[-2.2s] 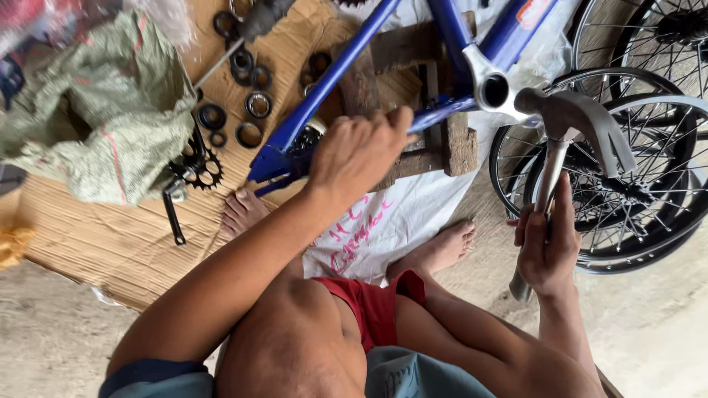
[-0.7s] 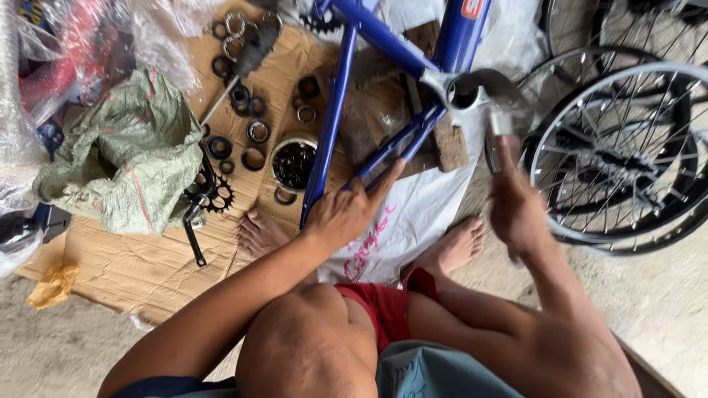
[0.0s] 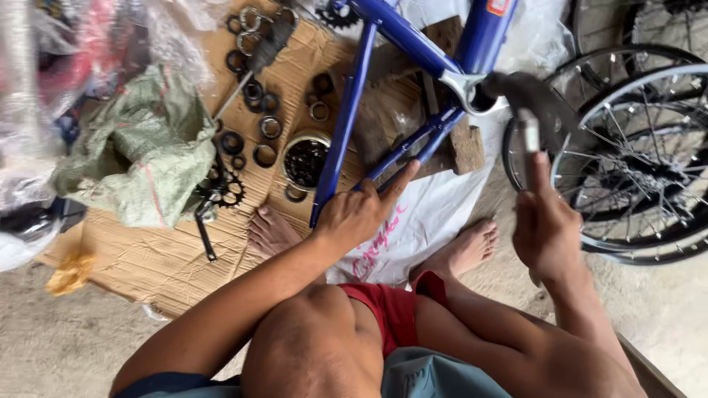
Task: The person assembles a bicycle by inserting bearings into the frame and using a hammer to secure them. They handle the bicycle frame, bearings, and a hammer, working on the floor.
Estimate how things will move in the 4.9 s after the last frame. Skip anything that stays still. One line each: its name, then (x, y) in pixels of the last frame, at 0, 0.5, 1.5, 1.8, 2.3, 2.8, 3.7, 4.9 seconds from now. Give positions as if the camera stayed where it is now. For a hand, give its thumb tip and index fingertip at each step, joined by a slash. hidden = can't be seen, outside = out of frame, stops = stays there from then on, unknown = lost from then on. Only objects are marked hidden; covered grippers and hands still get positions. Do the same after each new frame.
blue bicycle frame: (418, 57) (420, 59) (411, 56) (372, 49) (397, 38) (408, 46) (409, 55) (421, 51)
claw hammer: (531, 138) (513, 160) (553, 162) (495, 147) (619, 144) (518, 133) (555, 149) (595, 136)
left hand: (377, 193)/(409, 161) (375, 186)/(405, 157) (350, 179)/(385, 149) (326, 178)/(360, 140) (354, 180)/(383, 137) (361, 184)/(394, 151) (361, 187)/(396, 153) (370, 185)/(403, 151)
right hand: (531, 196)/(545, 157) (521, 203)/(524, 176) (540, 216)/(538, 190) (503, 204)/(502, 176) (589, 203)/(624, 164) (523, 184)/(527, 151) (537, 178)/(555, 137) (575, 208)/(590, 167)

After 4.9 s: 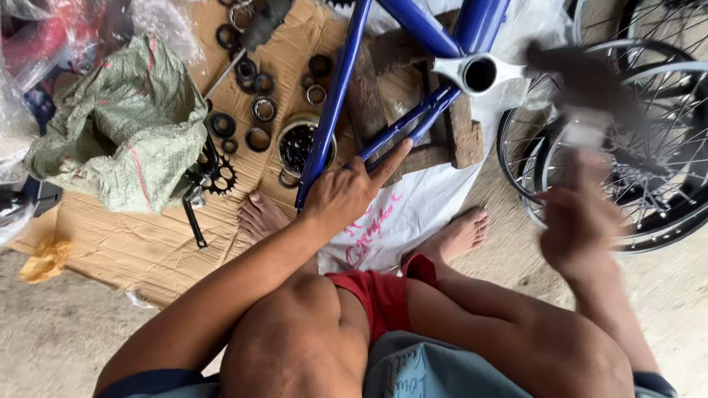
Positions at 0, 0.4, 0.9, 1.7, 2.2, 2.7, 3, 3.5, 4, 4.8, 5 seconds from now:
blue bicycle frame: (420, 39) (416, 33) (414, 36) (407, 22) (404, 25) (404, 25) (408, 27) (425, 36) (457, 42) (422, 41) (422, 36)
claw hammer: (586, 133) (527, 128) (545, 122) (510, 181) (498, 175) (498, 175) (498, 175) (498, 175) (550, 168) (495, 114) (500, 110)
silver wrench-shaped ring plate: (478, 73) (478, 73) (478, 73) (478, 73) (478, 73) (479, 67) (482, 66) (480, 58) stops
left hand: (363, 174)/(398, 141) (358, 176)/(397, 145) (355, 177)/(393, 143) (394, 159)/(402, 124) (393, 156)/(410, 108) (394, 156)/(411, 108) (395, 156)/(412, 108) (415, 154)/(430, 102) (468, 151)/(464, 145) (435, 162)/(429, 146) (437, 160)/(431, 147)
right hand: (562, 201)/(579, 162) (530, 191)/(531, 166) (530, 189)/(531, 171) (498, 214)/(520, 190) (496, 104)/(524, 67) (474, 94)/(489, 95) (479, 94)/(493, 91) (496, 177)/(531, 150) (567, 185)/(565, 183) (531, 156)/(543, 120) (541, 158)/(551, 123)

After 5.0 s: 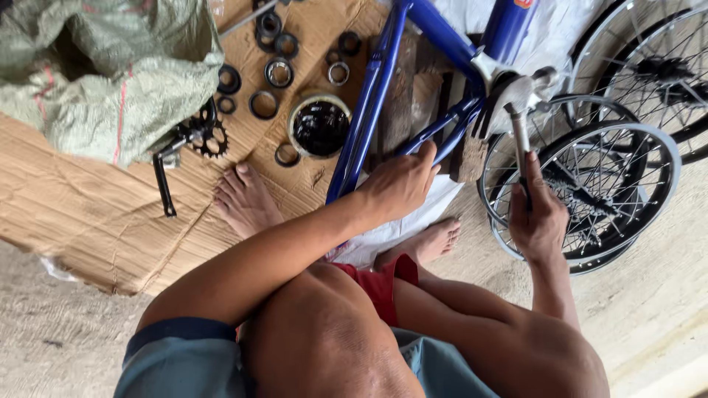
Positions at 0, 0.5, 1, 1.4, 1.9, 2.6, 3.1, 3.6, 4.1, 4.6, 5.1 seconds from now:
blue bicycle frame: (448, 46) (459, 49) (479, 52) (473, 51) (472, 62) (467, 58) (464, 61) (466, 61) (474, 63) (472, 47) (479, 43)
claw hammer: (520, 135) (526, 134) (543, 134) (531, 140) (633, 238) (550, 149) (642, 261) (637, 265) (631, 191) (568, 159) (519, 146)
left hand: (435, 168)/(429, 155) (443, 169)/(436, 159) (451, 172)/(448, 154) (438, 172)/(435, 151) (441, 171)/(433, 158) (441, 171)/(434, 153) (438, 174)/(428, 154) (439, 174)/(428, 162) (444, 168)/(429, 161) (410, 121)/(395, 108) (401, 111)/(399, 101)
right hand: (521, 185)/(536, 156) (527, 183)/(540, 154) (538, 187)/(555, 161) (520, 187)/(535, 160) (582, 213)/(609, 191) (537, 197)/(562, 166) (615, 251)/(618, 237) (621, 258)/(606, 242) (586, 237)/(617, 209) (551, 221)/(567, 193) (521, 211)/(526, 183)

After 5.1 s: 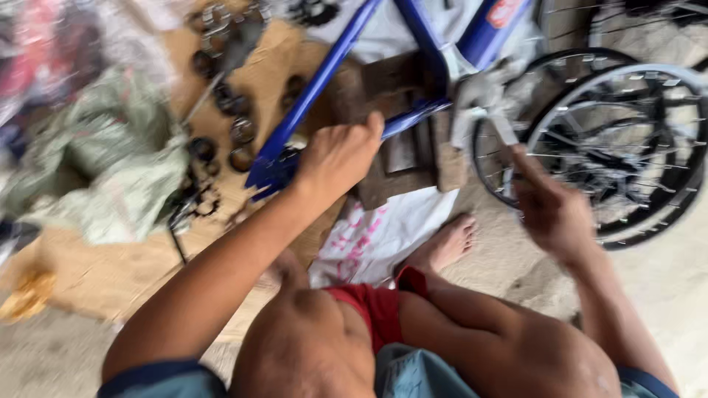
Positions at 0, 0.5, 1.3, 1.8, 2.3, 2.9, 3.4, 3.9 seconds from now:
blue bicycle frame: (420, 42) (424, 52) (418, 48) (396, 39) (400, 55) (435, 50) (431, 52) (414, 45)
claw hammer: (502, 127) (499, 126) (564, 127) (481, 198) (463, 233) (408, 241) (451, 209) (464, 246)
silver wrench-shaped ring plate: (460, 72) (460, 72) (460, 72) (462, 93) (456, 91) (503, 90) (466, 92) (475, 83)
left hand: (366, 128)/(362, 119) (365, 124)/(364, 120) (373, 132)/(363, 120) (435, 51)/(413, 48) (427, 38)/(413, 38) (423, 114)/(433, 72) (403, 110)/(412, 73) (411, 115)/(421, 73)
right hand: (529, 192)/(525, 162) (534, 194)/(529, 176) (556, 186)/(574, 147) (480, 238)/(496, 214) (468, 262)/(485, 241) (423, 273)/(434, 264) (437, 217)/(425, 211) (421, 127)/(404, 142)

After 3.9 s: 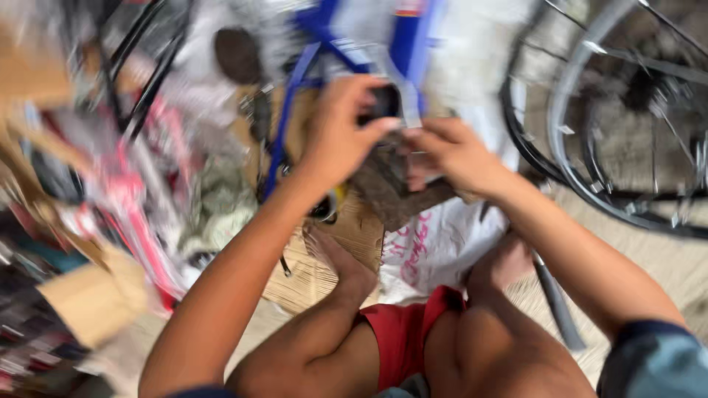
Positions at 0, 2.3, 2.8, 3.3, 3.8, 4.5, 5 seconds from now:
blue bicycle frame: (354, 66) (368, 64) (368, 64) (368, 64) (407, 47) (397, 68) (446, 130)
silver wrench-shaped ring plate: (389, 94) (386, 102) (386, 102) (386, 102) (433, 85) (434, 89) (413, 60)
black bicycle frame: (133, 61) (145, 31) (204, 20) (169, 97) (122, 116) stops
left hand: (390, 126)/(380, 84) (244, 18)/(246, 26) (280, 22)/(277, 29) (247, 27)/(249, 27) (337, 142)/(337, 134) (301, 178)/(327, 152) (227, 146)/(278, 92)
right hand: (411, 132)/(404, 150) outside unknown

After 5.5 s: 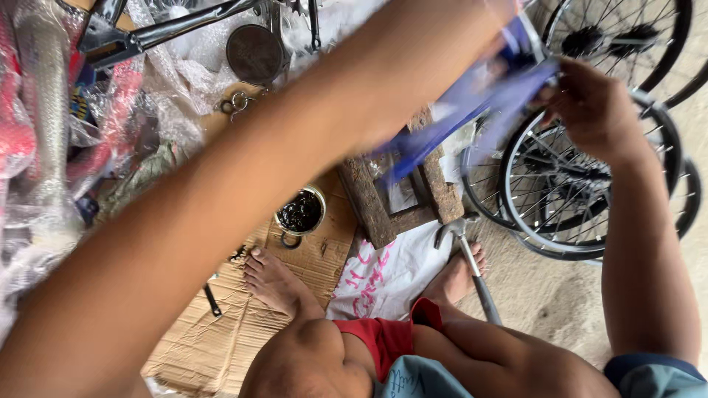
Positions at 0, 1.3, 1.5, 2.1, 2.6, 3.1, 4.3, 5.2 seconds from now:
blue bicycle frame: (481, 99) (357, 131) (350, 121) (374, 127) (387, 124) (393, 127) (398, 128) (395, 122)
claw hammer: (471, 265) (460, 250) (457, 248) (498, 242) (480, 199) (484, 185) (535, 196) (504, 166)
silver wrench-shaped ring plate: (533, 42) (438, 136) stops
right hand: (548, 93)/(538, 81) (451, 261)/(464, 250) (455, 257)/(464, 254) (492, 268)/(494, 244) (482, 232)/(483, 220) (501, 227)/(496, 204) (518, 237)/(509, 227) (516, 218)/(515, 195)

